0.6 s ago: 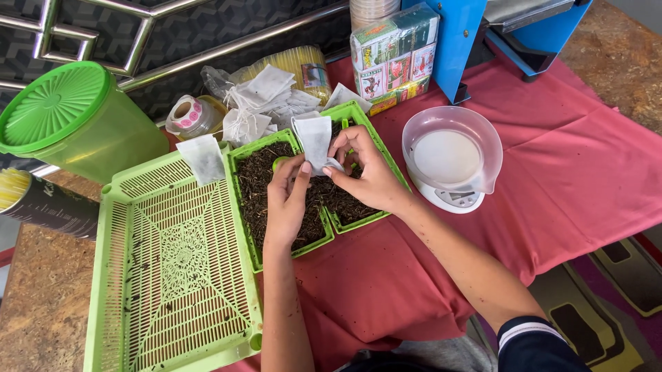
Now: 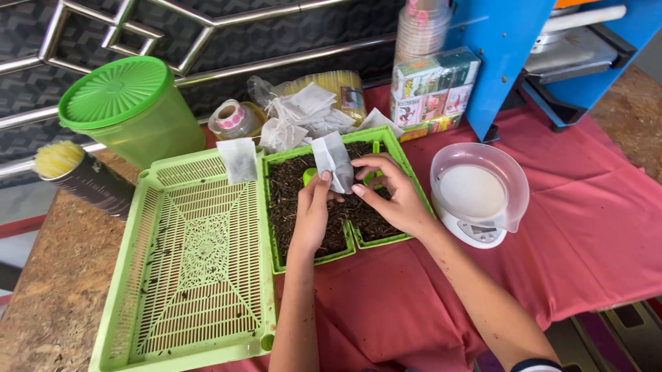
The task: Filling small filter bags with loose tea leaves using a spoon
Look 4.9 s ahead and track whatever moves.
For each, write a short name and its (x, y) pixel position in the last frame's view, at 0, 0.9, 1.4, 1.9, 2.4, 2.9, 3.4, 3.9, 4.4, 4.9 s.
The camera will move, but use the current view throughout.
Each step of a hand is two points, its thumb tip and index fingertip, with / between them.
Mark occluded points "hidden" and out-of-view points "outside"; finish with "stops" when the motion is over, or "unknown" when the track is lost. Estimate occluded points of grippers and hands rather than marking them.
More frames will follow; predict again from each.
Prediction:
white filter tea bag: (333, 162) (336, 164) (339, 164) (341, 164) (343, 163) (351, 166) (339, 165) stops
left hand: (328, 171)/(345, 181) (333, 175)/(334, 168) (336, 174)/(336, 169) (337, 177)/(338, 172) (326, 174)/(338, 170) (350, 182)/(340, 159) (329, 175)/(333, 164) stops
right hand: (356, 187)/(355, 163) (353, 186)/(350, 169) (355, 183)/(349, 170) (354, 184)/(350, 172) (359, 179)/(354, 171) (357, 182)/(364, 173) (355, 183)/(353, 171) stops

